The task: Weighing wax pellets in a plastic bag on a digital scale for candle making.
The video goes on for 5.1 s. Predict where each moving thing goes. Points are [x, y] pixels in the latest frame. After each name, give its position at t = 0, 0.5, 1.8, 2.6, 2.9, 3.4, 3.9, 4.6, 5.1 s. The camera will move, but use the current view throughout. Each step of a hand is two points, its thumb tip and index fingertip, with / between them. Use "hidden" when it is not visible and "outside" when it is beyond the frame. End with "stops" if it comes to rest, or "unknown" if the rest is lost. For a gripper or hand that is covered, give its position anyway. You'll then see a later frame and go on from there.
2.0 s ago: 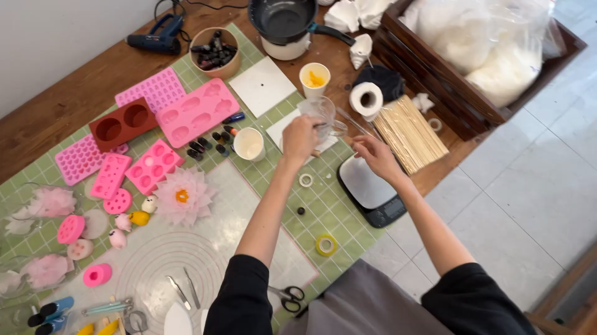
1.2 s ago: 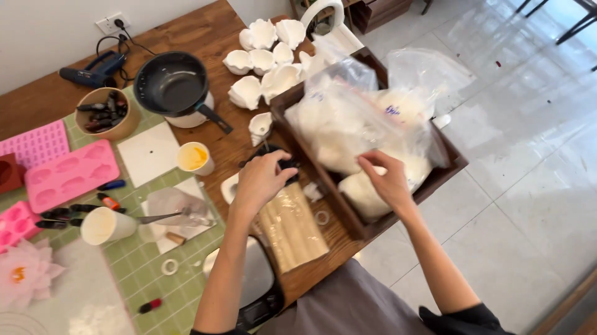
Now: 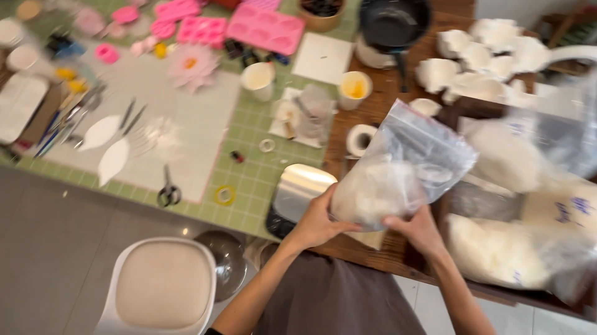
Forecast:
clear zip bag with red seal: [396, 172] [278, 169] [276, 189] [273, 200] [275, 208] [290, 207] [250, 211] [264, 185] [268, 173]
thin plastic bag of white wax: [378, 191] [259, 184] [260, 195] [264, 207] [267, 211] [282, 212] [241, 214] [252, 180] [260, 169]
left hand: [362, 230]/[353, 187] [225, 203]/[231, 183] [217, 189]/[232, 172] [208, 178]/[213, 174] [228, 191]/[239, 177] [233, 177]/[231, 168] [223, 199]/[224, 202] [261, 198]/[260, 200] [263, 179]/[254, 181]
right hand: [387, 218]/[402, 180] [245, 213]/[261, 174] [231, 220]/[254, 189] [273, 219]/[292, 203] [277, 219]/[294, 205] [287, 228]/[305, 217] [268, 217]/[278, 197] [267, 187]/[264, 196] [271, 177]/[271, 186]

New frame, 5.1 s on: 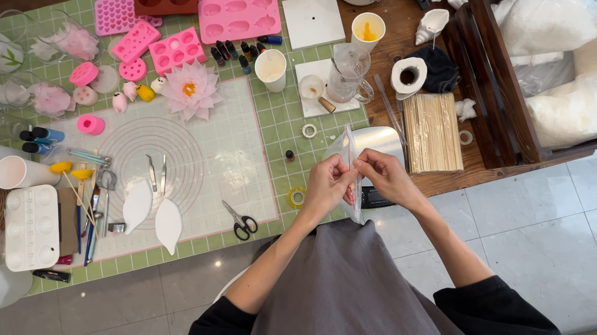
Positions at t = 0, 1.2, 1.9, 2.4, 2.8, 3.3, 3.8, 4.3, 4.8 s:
clear zip bag with red seal: [345, 163] [357, 174] [379, 174] [372, 166] [364, 141] [351, 160] [355, 186] stops
thin plastic bag of white wax: [336, 163] [342, 171] [368, 175] [414, 160] [425, 138] [479, 137] [375, 172] [339, 169] [339, 171]
left hand: [357, 170]/[350, 177] [314, 168]/[309, 169] [319, 169]/[320, 175] [326, 165]/[325, 174] [388, 191]/[359, 154] [324, 185]/[326, 180] [329, 190]/[326, 177] [335, 184]/[331, 170] [341, 179]/[334, 177]
right hand: [358, 164]/[360, 172] [338, 177]/[357, 173] [399, 165]/[394, 171] [470, 149]/[471, 161] [486, 126]/[473, 124] [547, 119]/[515, 120] [416, 153]/[403, 152] [366, 164]/[366, 152] [349, 178]/[354, 174]

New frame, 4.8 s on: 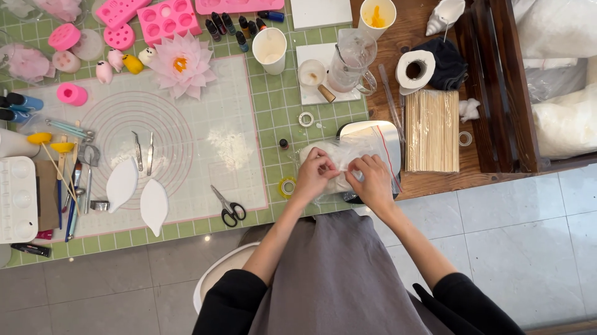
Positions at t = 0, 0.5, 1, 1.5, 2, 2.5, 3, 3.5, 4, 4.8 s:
left hand: [339, 173]/[332, 171] [332, 172]/[329, 167] [323, 174]/[321, 176] [301, 159]/[308, 143] [325, 156]/[328, 148] [330, 154]/[328, 152] [318, 159]/[316, 157] [316, 164]/[323, 158] [321, 163]/[321, 163] [304, 151]/[306, 146]
right hand: [348, 173]/[353, 170] [353, 168]/[350, 162] [388, 151]/[382, 142] [379, 167]/[374, 154] [358, 153]/[353, 142] [349, 175]/[344, 152] [349, 148]/[351, 143] [363, 172]/[348, 169] [343, 194]/[335, 169] [355, 189]/[357, 178]

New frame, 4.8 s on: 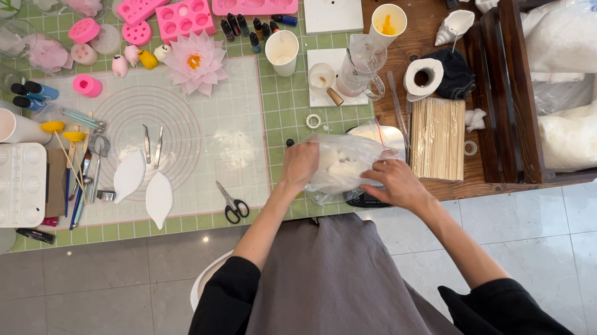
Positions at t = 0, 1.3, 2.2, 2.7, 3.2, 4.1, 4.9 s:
thin plastic bag of white wax: [343, 164] [348, 164] [329, 167] [329, 167] [329, 167] [344, 165] [343, 166]
black-handled scissors: [232, 205] [232, 205] [230, 211] [225, 210] [284, 206] [369, 189] [388, 161]
left hand: [312, 148]/[314, 144] [333, 175]/[343, 168] [195, 186]/[199, 202] [178, 212]/[188, 207] [227, 171]/[236, 165] [331, 155]/[332, 158] [342, 161]/[336, 147]
right hand: [362, 188]/[365, 177] [363, 152]/[371, 147] [238, 212]/[238, 215] [235, 219]/[236, 205] [287, 212]/[278, 204] [367, 202]/[393, 208] [380, 180]/[384, 181]

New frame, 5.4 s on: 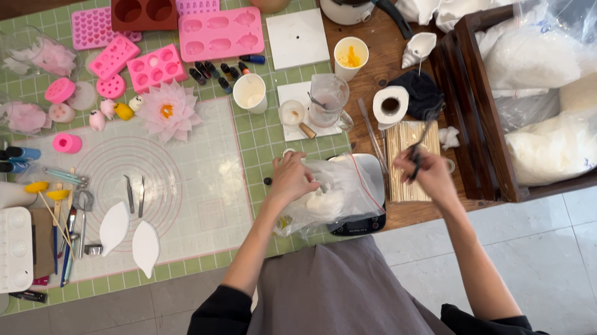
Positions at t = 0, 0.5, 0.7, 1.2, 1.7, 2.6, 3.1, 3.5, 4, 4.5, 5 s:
black-handled scissors: [417, 154] [417, 88] [418, 90] [424, 92] [444, 136] [356, 205] [354, 197] [358, 189] [361, 186] [357, 184] [366, 170]
small white wax chunk: hidden hidden hidden hidden hidden hidden hidden hidden hidden [309, 202] [297, 204]
left hand: [316, 188]/[309, 185] [329, 91]/[328, 81] [325, 98]/[326, 89] [322, 85]/[323, 84] [304, 137]/[304, 127] [318, 220]/[315, 210] [311, 236]/[310, 220] [312, 239]/[312, 232] [301, 209]/[307, 198] [312, 211]/[306, 193] [303, 205]/[298, 201]
right hand: [397, 164]/[399, 160] [411, 96]/[420, 89] [412, 97]/[418, 96] [417, 99]/[415, 94] [432, 143]/[427, 147] [349, 213]/[356, 209] [348, 209]/[359, 211] [352, 202]/[363, 204] [350, 195]/[347, 194] [341, 185]/[345, 187] [358, 179]/[362, 182]

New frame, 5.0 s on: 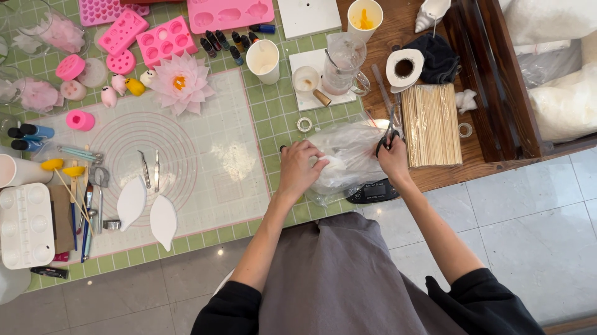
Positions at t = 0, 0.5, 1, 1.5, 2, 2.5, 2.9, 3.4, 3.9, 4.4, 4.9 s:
thin plastic bag of white wax: [343, 158] [343, 166] [337, 167] [331, 172] [332, 176] [327, 175] [328, 169] stops
black-handled scissors: [388, 133] [404, 163] [355, 171] [346, 170] [350, 171] [338, 170] [346, 164] [390, 152] [395, 158] [358, 178] [355, 177]
small white wax chunk: [322, 162] [325, 166] [324, 165] [319, 166] [320, 164] [318, 159] [321, 136] hidden hidden hidden hidden
left hand: [327, 162]/[322, 159] [321, 171]/[321, 159] [318, 170]/[322, 163] [314, 168]/[320, 162] [318, 163]/[316, 160] [319, 160]/[318, 159] [318, 140]/[315, 133] [343, 45]/[348, 48] [356, 86]/[359, 88] [300, 170]/[317, 157] [307, 175]/[313, 169]
right hand: [380, 142]/[384, 145] [396, 176]/[408, 159] [353, 200]/[387, 175] [352, 193]/[379, 168] [354, 194]/[384, 169] [342, 192]/[369, 166] [349, 189]/[375, 165] [391, 163]/[403, 152] [401, 168]/[396, 159] [360, 190]/[381, 191] [357, 190]/[380, 189]

